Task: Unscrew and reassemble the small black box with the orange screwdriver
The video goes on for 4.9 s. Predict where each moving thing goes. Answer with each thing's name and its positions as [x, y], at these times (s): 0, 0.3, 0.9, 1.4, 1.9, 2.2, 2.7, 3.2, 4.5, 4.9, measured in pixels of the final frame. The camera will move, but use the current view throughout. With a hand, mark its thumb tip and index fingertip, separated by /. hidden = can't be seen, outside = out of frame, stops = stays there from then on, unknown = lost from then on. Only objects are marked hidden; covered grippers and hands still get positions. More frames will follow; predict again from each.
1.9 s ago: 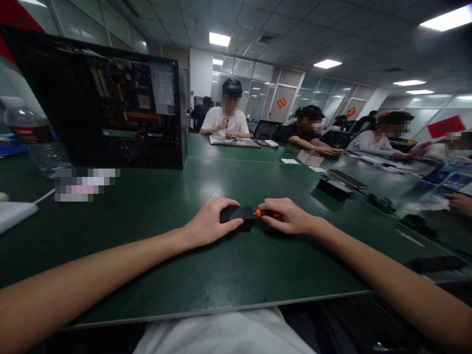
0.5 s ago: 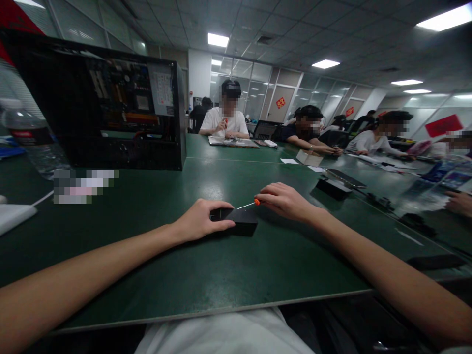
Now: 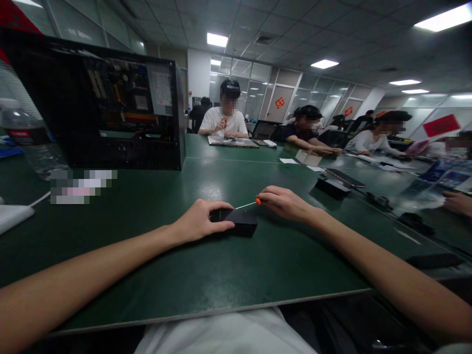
orange and black screwdriver: [260, 201] [259, 201] [252, 208] [249, 207] [255, 202] [249, 201] stops
small black box with green circuit board: [239, 224] [238, 224] [237, 223] [238, 223] [234, 222] [234, 222] [272, 190] [372, 207] [374, 210] [374, 210]
flat black box lid: [239, 216] [238, 216] [237, 214] [238, 214] [219, 193] [213, 191] [216, 192] [218, 192] [377, 202] [378, 202]
left hand: [234, 226]/[235, 212] [235, 226]/[235, 213] [234, 225]/[233, 211] [234, 225]/[233, 211] [219, 189]/[219, 201] [213, 185]/[213, 195] [217, 192]/[217, 192] [218, 194]/[213, 193] [228, 217]/[233, 212] [228, 218]/[233, 215]
right hand: [265, 202]/[257, 200] [263, 203]/[255, 199] [258, 214]/[246, 208] [255, 212]/[243, 206] [258, 207]/[251, 201] [253, 204]/[247, 199] [275, 199]/[271, 177] [365, 206]/[376, 201] [373, 203]/[374, 204] [378, 206]/[376, 207]

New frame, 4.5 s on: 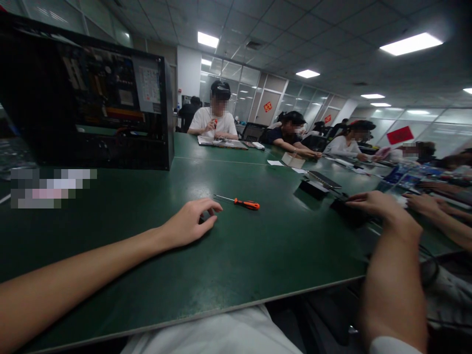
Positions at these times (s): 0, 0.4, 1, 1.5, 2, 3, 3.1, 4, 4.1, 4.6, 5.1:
orange and black screwdriver: [240, 202] [240, 202] [240, 202] [240, 202] [240, 202] [240, 202] [240, 202] [240, 202] [240, 202] [240, 202] [247, 180]
small black box with green circuit board: [313, 190] [313, 190] [313, 190] [313, 190] [313, 190] [313, 190] [313, 190] [302, 181] [285, 174] [215, 210] [215, 212]
flat black box lid: [315, 184] [315, 184] [315, 184] [315, 184] [315, 184] [315, 184] [315, 184] [303, 175] [286, 168] [215, 204] [215, 206]
left hand: [217, 218]/[222, 214] [217, 219]/[222, 217] [216, 221]/[222, 223] [216, 221]/[221, 224] [217, 222]/[221, 225] [217, 224]/[222, 227] [217, 224]/[222, 227] [218, 220]/[222, 220] [217, 214]/[222, 206] [216, 212]/[218, 201] [219, 214]/[219, 204]
right hand: [347, 203]/[348, 204] [351, 205]/[350, 206] [350, 204]/[346, 205] [349, 193]/[349, 195] [330, 192]/[333, 188] [349, 196]/[349, 195] [356, 200]/[350, 202] [306, 183]/[311, 180] [290, 177]/[295, 173] [226, 218]/[223, 204] [251, 177]/[250, 179]

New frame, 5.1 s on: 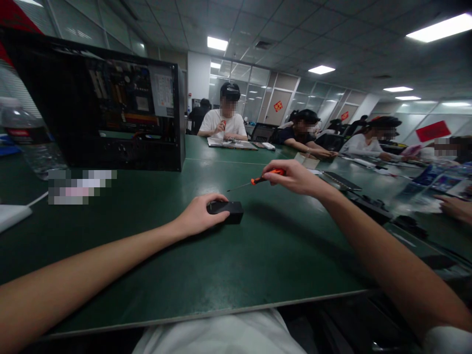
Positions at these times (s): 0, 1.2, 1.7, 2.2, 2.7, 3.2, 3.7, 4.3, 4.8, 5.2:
orange and black screwdriver: [258, 180] [242, 175] [234, 180] [229, 185] [229, 185] [229, 187] [246, 196] [284, 203] [270, 204] [270, 205]
left hand: [229, 214]/[230, 204] [228, 216]/[230, 205] [229, 220]/[227, 207] [229, 220]/[228, 207] [227, 208]/[232, 210] [230, 210]/[231, 216] [233, 215]/[237, 210] [233, 219]/[232, 208] stops
right hand: [262, 178]/[261, 179] [248, 177]/[238, 173] [237, 176]/[225, 175] [228, 183]/[222, 183] [232, 184]/[215, 184] [232, 186]/[219, 184] [251, 200]/[243, 203] [286, 211]/[281, 212] [269, 212]/[263, 210] [269, 212]/[264, 212]

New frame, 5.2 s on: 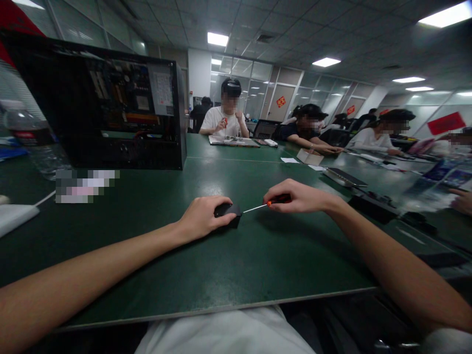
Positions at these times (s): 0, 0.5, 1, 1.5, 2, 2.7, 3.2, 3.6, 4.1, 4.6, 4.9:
orange and black screwdriver: [271, 203] [253, 212] [248, 207] [249, 205] [247, 206] [252, 204] stops
small black box with green circuit board: [227, 214] [227, 211] [229, 215] [228, 214] [229, 215] [216, 211] [215, 210] [215, 212] [307, 165] [335, 182] [334, 184]
flat black box lid: [227, 208] [228, 205] [229, 208] [228, 207] [228, 209] [201, 180] [205, 191] [208, 196] [217, 202] [220, 203] [230, 205]
left hand: [234, 216]/[232, 206] [233, 216]/[234, 201] [228, 217]/[227, 205] [227, 215]/[226, 204] [229, 218]/[228, 205] [198, 170]/[206, 182] [206, 194]/[207, 188] [206, 194]/[209, 193] [214, 197]/[218, 198] [217, 197]/[219, 194] [223, 205]/[223, 198]
right hand: [270, 209]/[265, 209] [249, 221]/[243, 218] [248, 211]/[239, 206] [250, 207]/[242, 203] [246, 209]/[235, 206] [244, 204]/[237, 199] [217, 221]/[212, 199] [215, 225]/[209, 204] [304, 171]/[309, 158] [333, 186]/[337, 181] [261, 171]/[258, 178]

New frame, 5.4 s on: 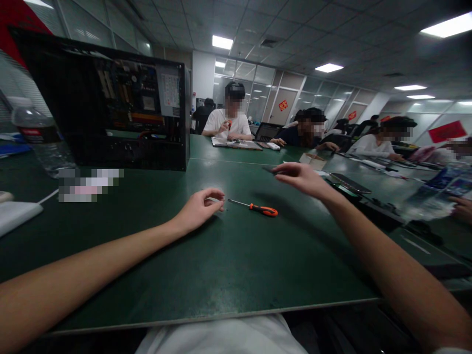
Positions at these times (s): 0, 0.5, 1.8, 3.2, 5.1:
flat black box lid: [276, 170] hidden [342, 180] [340, 181] [345, 188]
left hand: [226, 204]/[225, 198] [225, 205]/[228, 205] [225, 209]/[228, 211] [225, 212]/[229, 213] [226, 213]/[229, 215]

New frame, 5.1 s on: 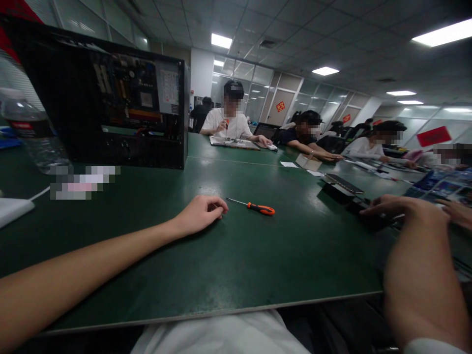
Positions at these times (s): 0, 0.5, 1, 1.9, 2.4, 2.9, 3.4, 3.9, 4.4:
orange and black screwdriver: [253, 206] [253, 206] [257, 198] [266, 180] [263, 177] [255, 179] stops
small black box with green circuit board: hidden [316, 189] [235, 215] [237, 218] [235, 219] stops
flat black box lid: hidden [317, 182] [235, 208] [238, 211] [235, 212] stops
left hand: [224, 212]/[228, 213] [226, 207]/[228, 206] [233, 219]/[233, 200] [243, 218]/[242, 207] [240, 220]/[240, 210] [239, 220]/[240, 210] [240, 220]/[240, 210] [237, 224]/[235, 210] [238, 224]/[234, 212]

